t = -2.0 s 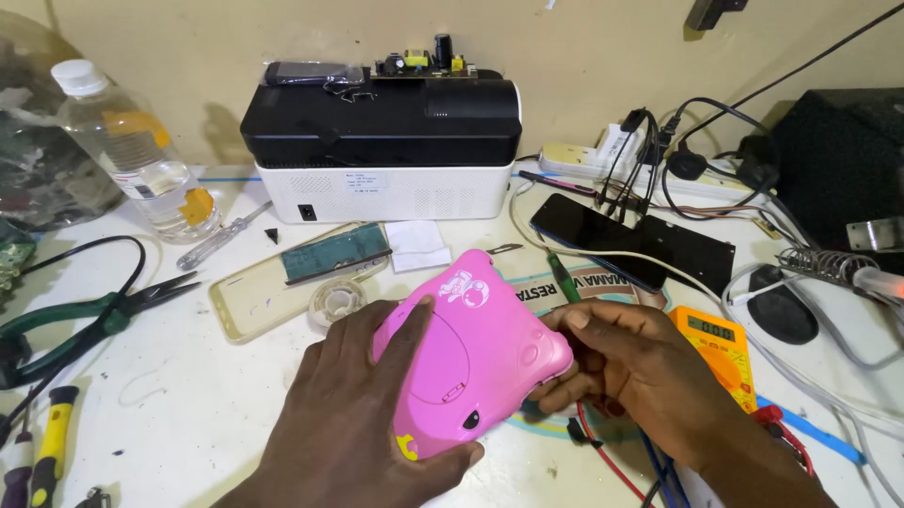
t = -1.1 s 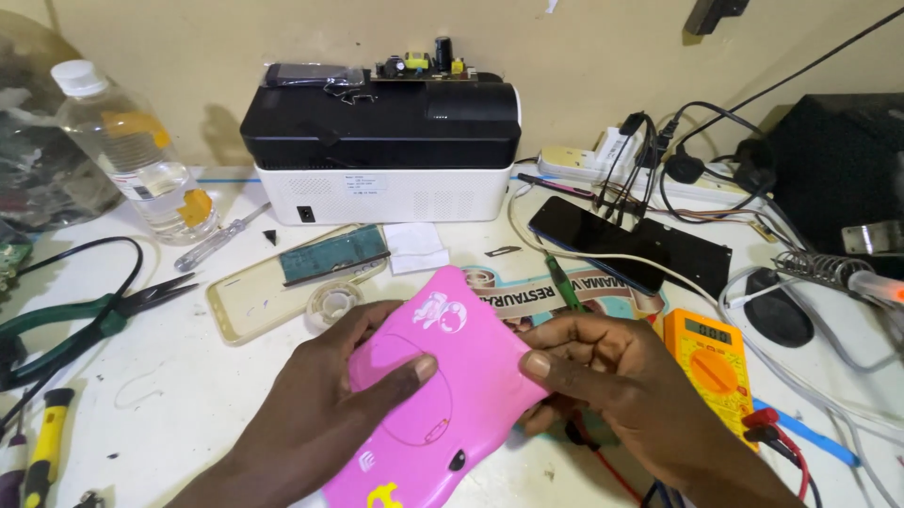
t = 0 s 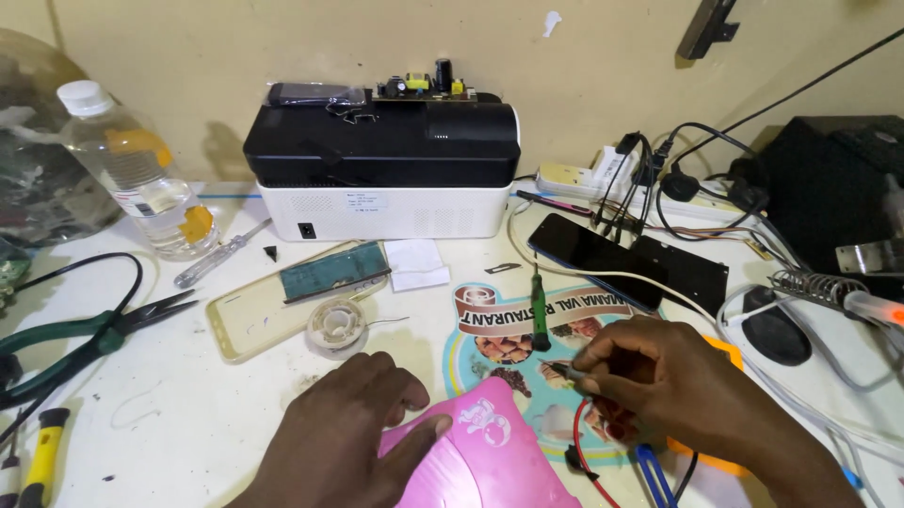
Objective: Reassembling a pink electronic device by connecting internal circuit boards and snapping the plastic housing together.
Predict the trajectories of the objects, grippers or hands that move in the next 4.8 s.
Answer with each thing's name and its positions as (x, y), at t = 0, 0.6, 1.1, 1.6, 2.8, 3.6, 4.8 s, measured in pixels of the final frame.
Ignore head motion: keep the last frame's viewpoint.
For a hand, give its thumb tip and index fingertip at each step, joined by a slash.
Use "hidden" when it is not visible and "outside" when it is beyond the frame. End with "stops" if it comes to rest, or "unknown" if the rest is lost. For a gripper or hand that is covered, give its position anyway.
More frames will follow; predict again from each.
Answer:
pink tablet: (466, 463) (478, 412) stops
blue smartphone: (596, 260) (601, 251) (590, 265) (573, 278) (578, 297) stops
flat black plate: (685, 275) (685, 275) (685, 275) (685, 275) (670, 268) (674, 236) (666, 273)
black multimeter probe: (576, 377) (601, 394) stops
left hand: (444, 421)/(417, 413) (375, 342)/(372, 311) (374, 335)/(373, 303) (375, 327)/(371, 301) (374, 337)/(372, 300) (377, 340)/(376, 306) (377, 345)/(375, 309)
right hand: (581, 380)/(582, 382) (616, 287)/(624, 266) (602, 318)/(618, 259) (594, 331)/(600, 266) (668, 298)/(677, 255) (692, 250)/(696, 275) (737, 371)/(706, 353)

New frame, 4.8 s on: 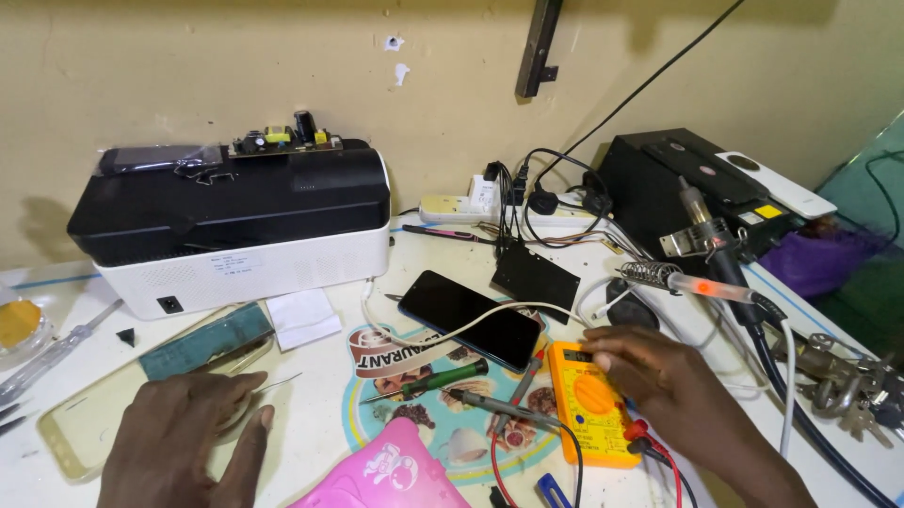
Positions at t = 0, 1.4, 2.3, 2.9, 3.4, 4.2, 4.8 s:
blue smartphone: (469, 319) (462, 315) (216, 197) (150, 203) (186, 198) stops
white USB cable: (480, 317) (480, 317) (480, 317) (480, 317) (480, 317) (463, 382) (490, 368)
left hand: (263, 416)/(256, 378) (260, 412)/(252, 377) (266, 413)/(259, 375) (264, 411)/(261, 376) (261, 410)/(261, 377) outside/(352, 416) (402, 496)/(362, 449)
right hand: (601, 360)/(579, 348) (469, 340)/(473, 292) (270, 202)/(238, 186) (199, 228)/(156, 192) (263, 271)/(251, 223) (547, 362)/(521, 338) (562, 319)/(551, 302)

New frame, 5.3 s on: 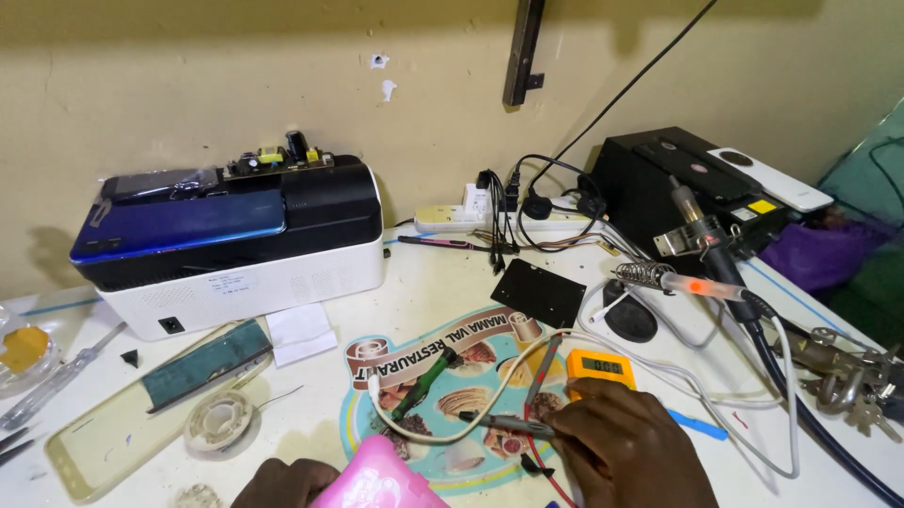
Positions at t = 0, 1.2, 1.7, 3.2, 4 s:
pink tablet: (379, 483) outside outside stops
white USB cable: (487, 402) (429, 444) (544, 355) stops
yellow multimeter: (603, 381) (651, 404) stops
white folded paper: (299, 333) (299, 333) (310, 332) (334, 365) (347, 361)
green screwdriver: (422, 384) (422, 384) (422, 384) (442, 394) (452, 389)
left hand: (350, 496)/(333, 492) outside/(376, 480) (304, 375)/(282, 347) (328, 353)/(321, 328) outside/(378, 422)
right hand: (552, 442)/(547, 420) (474, 416)/(476, 384) (448, 423)/(442, 407) (478, 383)/(466, 363) (497, 363)/(494, 322)

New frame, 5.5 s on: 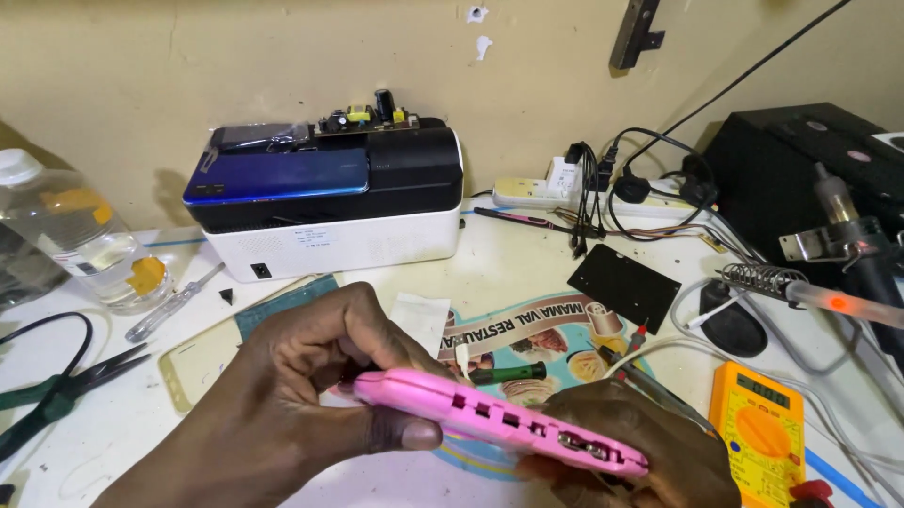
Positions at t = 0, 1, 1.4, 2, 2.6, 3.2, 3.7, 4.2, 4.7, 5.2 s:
pink tablet: (494, 421) (445, 356) (453, 371) (447, 360) (382, 382) (367, 361) (376, 356) (373, 358) (383, 348) (383, 360)
flat black plate: (623, 286) (623, 286) (623, 286) (623, 286) (623, 286) (623, 286) (608, 272) (570, 285) (506, 348) (498, 351)
green screwdriver: (506, 374) (506, 374) (506, 374) (506, 374) (506, 374) (467, 413) (455, 412) stops
left hand: (437, 431)/(401, 396) (402, 369)/(367, 342) (414, 329)/(395, 298) (514, 434)/(407, 299) (416, 333)/(423, 291) (385, 299)/(394, 303) (411, 297)/(413, 292) (412, 294)/(410, 284) (426, 305)/(428, 299) (439, 293)/(440, 299)
right hand: (553, 489)/(539, 408) (500, 452)/(521, 374) (493, 446)/(492, 414) (494, 441)/(471, 394) (621, 313)/(606, 299) (504, 432)/(487, 410) (607, 302)/(608, 245) (586, 336)/(599, 299) (564, 364)/(575, 336) (572, 358)/(571, 333)

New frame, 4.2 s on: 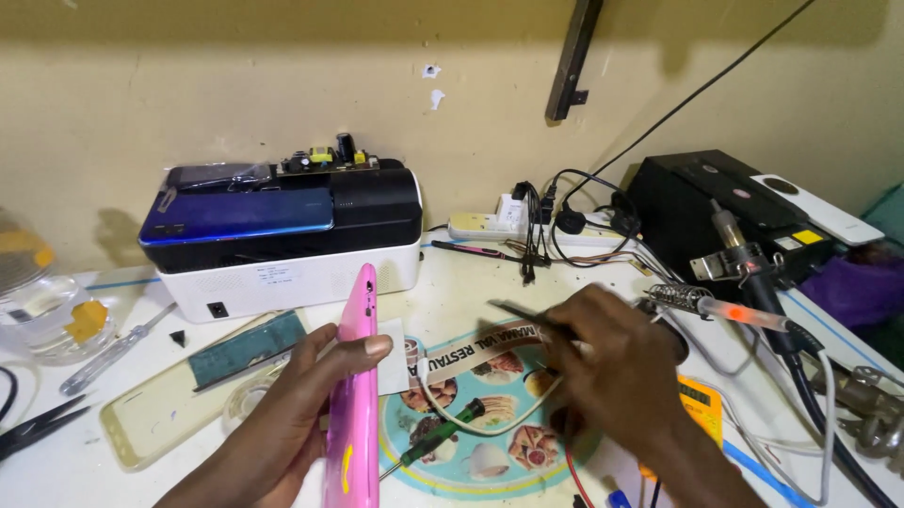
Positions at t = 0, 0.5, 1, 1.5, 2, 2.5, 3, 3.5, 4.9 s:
pink tablet: (355, 395) (361, 385) (365, 396) (420, 421) (446, 393) (477, 380) (468, 347) (451, 357) (397, 418)
flat black plate: (530, 315) (472, 378) (466, 381) (474, 379) stops
left hand: (391, 330)/(384, 320) (402, 341)/(401, 334) (417, 329)/(416, 334) (382, 336)/(378, 353) (338, 325)/(361, 314) (369, 339)/(390, 320) (341, 352)/(374, 276) (410, 471)/(348, 244) (371, 343)/(369, 311)
right hand: (546, 362)/(556, 326) (528, 389)/(535, 362) (536, 383)/(533, 360) (468, 414)/(451, 395) (502, 390)/(490, 361) (536, 382)/(535, 356) (540, 376)/(549, 349) (513, 402)/(532, 389) outside/(435, 505)

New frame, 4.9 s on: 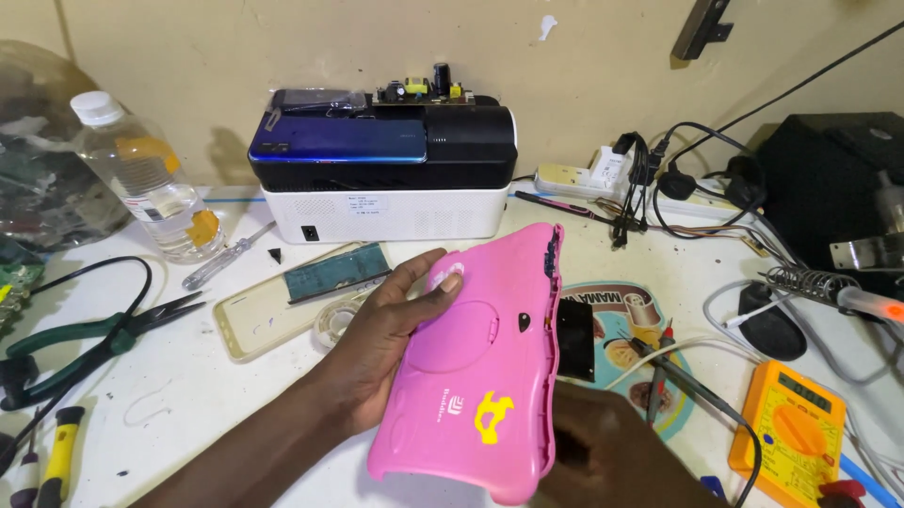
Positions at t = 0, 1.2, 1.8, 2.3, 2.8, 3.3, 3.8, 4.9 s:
pink tablet: (473, 360) (478, 430) (472, 439) (436, 470) (427, 489) (442, 473) (441, 483) (438, 487)
left hand: (458, 279)/(452, 250) (489, 459)/(515, 348) (485, 366)/(473, 367) (469, 358)/(461, 378) (443, 360)/(428, 379) outside/(413, 410) outside/(414, 425) outside/(407, 415)
right hand: (508, 467)/(501, 449) (566, 456)/(555, 473) (541, 429)/(527, 449) (521, 422)/(519, 453) (528, 507)/(493, 416) (525, 490)/(510, 434) (538, 481)/(519, 442) (551, 446)/(536, 393)

